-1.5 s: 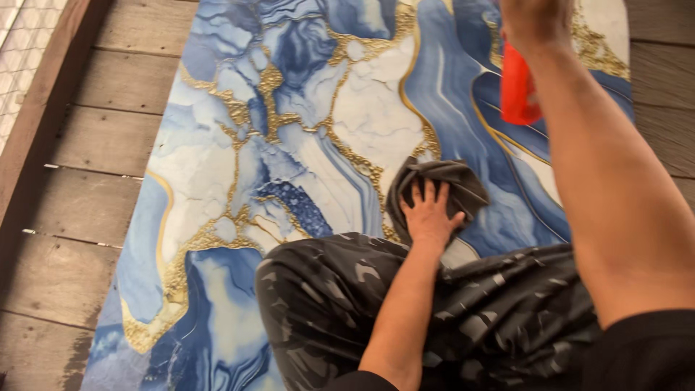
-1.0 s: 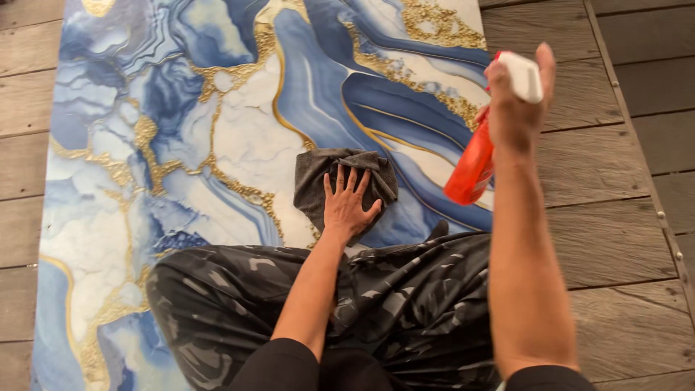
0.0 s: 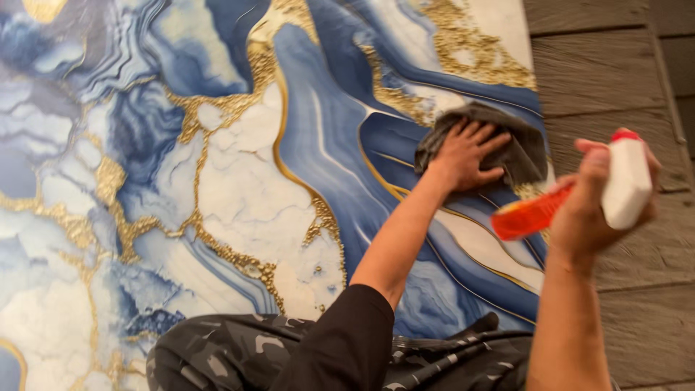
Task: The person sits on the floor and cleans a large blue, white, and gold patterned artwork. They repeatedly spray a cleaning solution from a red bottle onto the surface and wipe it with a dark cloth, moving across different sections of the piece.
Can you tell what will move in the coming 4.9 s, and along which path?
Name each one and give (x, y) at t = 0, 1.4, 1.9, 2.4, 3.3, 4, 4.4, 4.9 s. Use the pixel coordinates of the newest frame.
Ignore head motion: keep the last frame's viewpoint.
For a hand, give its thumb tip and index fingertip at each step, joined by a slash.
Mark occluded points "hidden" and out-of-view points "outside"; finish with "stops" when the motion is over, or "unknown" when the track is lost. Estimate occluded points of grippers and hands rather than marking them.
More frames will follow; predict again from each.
dark gray cloth: (486, 147) (28, 228) (310, 74) (512, 151) (151, 72) (60, 166) (232, 131) (455, 198)
red spray bottle with white trigger head: (570, 195) (367, 213) (462, 186) (507, 196) (401, 207) (355, 158) (409, 186) (500, 232)
left hand: (498, 170)/(508, 135) (71, 181)/(25, 178) (365, 84)/(345, 48) (517, 196)/(554, 179) (180, 59)/(145, 38) (101, 144)/(56, 144) (295, 126)/(260, 101) (504, 258)/(524, 224)
right hand: (596, 154)/(611, 142) (360, 184)/(365, 175) (467, 153)/(474, 145) (494, 162)/(519, 146) (398, 184)/(406, 180) (335, 120)/(343, 117) (396, 142)/(394, 134) (502, 188)/(496, 175)

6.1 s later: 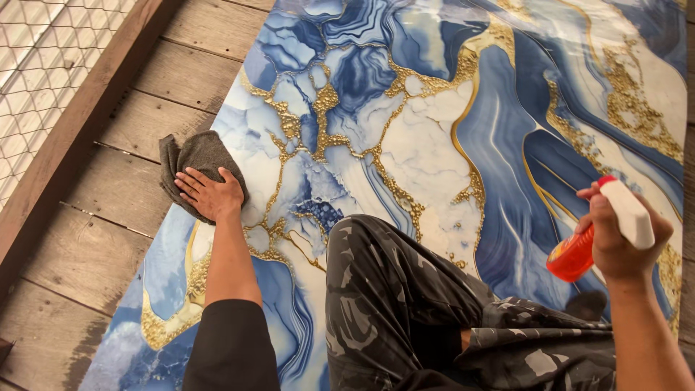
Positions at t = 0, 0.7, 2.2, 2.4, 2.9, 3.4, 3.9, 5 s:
dark gray cloth: (202, 172) (237, 128) (554, 132) (496, 94) (294, 79) (311, 74) (526, 74) (649, 207)
red spray bottle with white trigger head: (597, 234) (584, 129) outside outside (636, 172) (626, 148) outside outside
left hand: (221, 167)/(185, 166) (280, 102)/(254, 91) (572, 155)/(579, 124) (516, 109)/(513, 76) (321, 73)/(292, 61) (358, 66)/(333, 47) (563, 112)/(569, 82) (640, 245)/(656, 238)
right hand: (596, 196)/(587, 199) (564, 85)/(557, 86) outside (690, 164)/(693, 158) (632, 149)/(633, 146) (640, 118)/(638, 116) outside outside

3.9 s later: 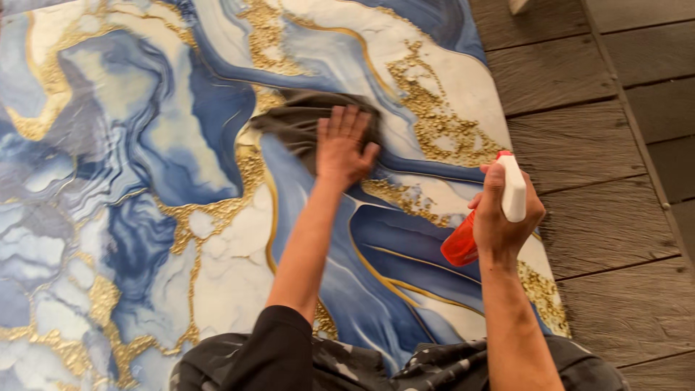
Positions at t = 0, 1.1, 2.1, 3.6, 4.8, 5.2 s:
dark gray cloth: (318, 128) (499, 200) (270, 87) (72, 245) (478, 136) (443, 79)
red spray bottle with white trigger head: (486, 215) (509, 215) (473, 218) (413, 261) (478, 219) (490, 225)
left hand: (374, 150)/(364, 116) (506, 246)/(517, 228) (291, 96)/(267, 71) (124, 203)/(92, 204) (493, 173)/(508, 142) (459, 97)/(456, 61)
right hand: (495, 165)/(490, 161) (507, 172)/(504, 173) (476, 179)/(477, 172) (391, 223)/(389, 219) (470, 192)/(477, 182) (491, 193)/(486, 189)

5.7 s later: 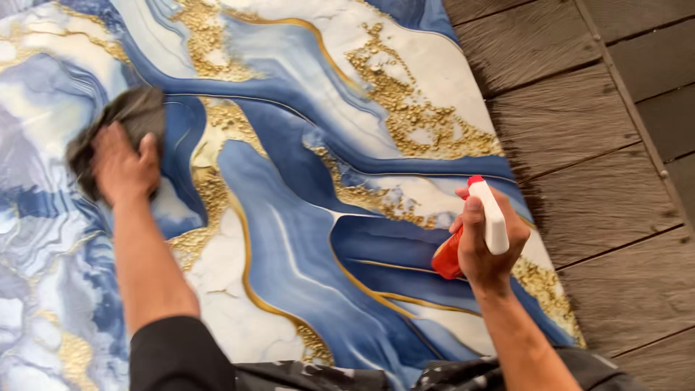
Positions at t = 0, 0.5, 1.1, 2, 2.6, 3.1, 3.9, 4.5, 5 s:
dark gray cloth: (117, 136) outside (47, 295) (424, 137) (12, 300) (7, 379) (378, 103) (427, 97) (83, 204)
red spray bottle with white trigger head: (469, 234) (452, 228) (467, 226) (481, 221) (407, 256) (432, 270) (517, 221) (503, 228) (462, 225)
left hand: (147, 140)/(107, 125) outside (101, 243)/(53, 245) (405, 198)/(425, 162) (56, 301)/(11, 296) (68, 336)/(24, 342) (439, 135)/(434, 98) (451, 105)/(441, 69) (104, 188)/(66, 183)
right hand: (471, 197)/(465, 189) (447, 187)/(446, 185) (473, 172)/(471, 176) (488, 188)/(478, 179) (386, 223)/(387, 212) (429, 224)/(424, 211) (584, 188)/(549, 169) (543, 188)/(520, 177) (464, 179)/(460, 172)

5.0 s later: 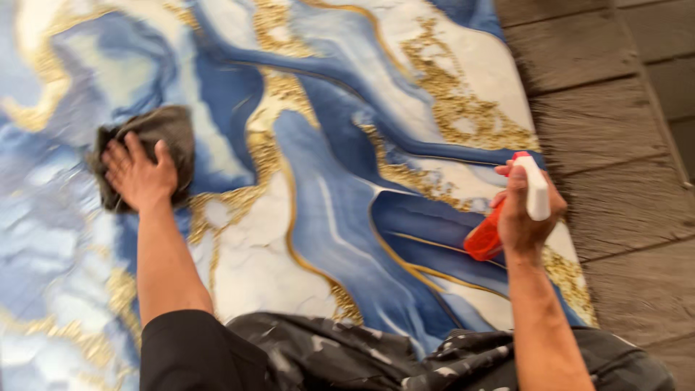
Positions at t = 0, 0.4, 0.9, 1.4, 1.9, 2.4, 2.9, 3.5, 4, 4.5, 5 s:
dark gray cloth: (143, 155) (27, 334) (45, 327) (42, 338) (53, 350) (41, 350) (40, 340) (82, 182) (266, 122) (313, 128) (312, 127)
red spray bottle with white trigger head: (508, 212) (400, 246) (234, 332) (237, 219) (233, 58) (236, 11) (337, 26) (376, 58) (387, 39) (412, 38) (437, 44)
left hand: (165, 143)/(130, 133) (37, 312)/outside (69, 306)/(27, 316) (78, 311)/(32, 313) (94, 335)/(45, 337) (83, 337)/(33, 338) (74, 308)/(30, 307) (131, 162)/(99, 141) (304, 150)/(301, 114) (353, 154)/(354, 117) (353, 151)/(354, 114)
right hand: (519, 167)/(510, 163) (377, 206)/(378, 194) (157, 312)/(179, 293) (120, 181)/(149, 169) outside/(175, 17) outside outside outside/(362, 7) outside outside outside

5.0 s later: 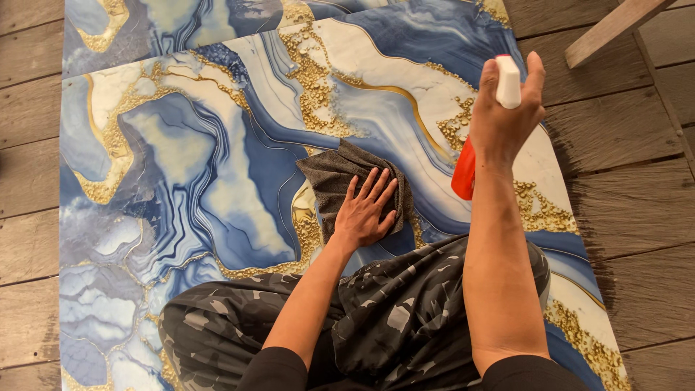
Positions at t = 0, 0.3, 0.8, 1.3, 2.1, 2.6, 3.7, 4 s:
red spray bottle with white trigger head: (483, 133) (500, 140) (446, 135) (390, 154) (371, 163) (364, 165) stops
right hand: (496, 58)/(520, 57) (490, 70)/(556, 53) (432, 73)/(499, 50) (361, 108)/(366, 122) (332, 133)/(348, 137) (326, 140)/(341, 146) (325, 141)/(337, 143) (323, 144)/(341, 152)

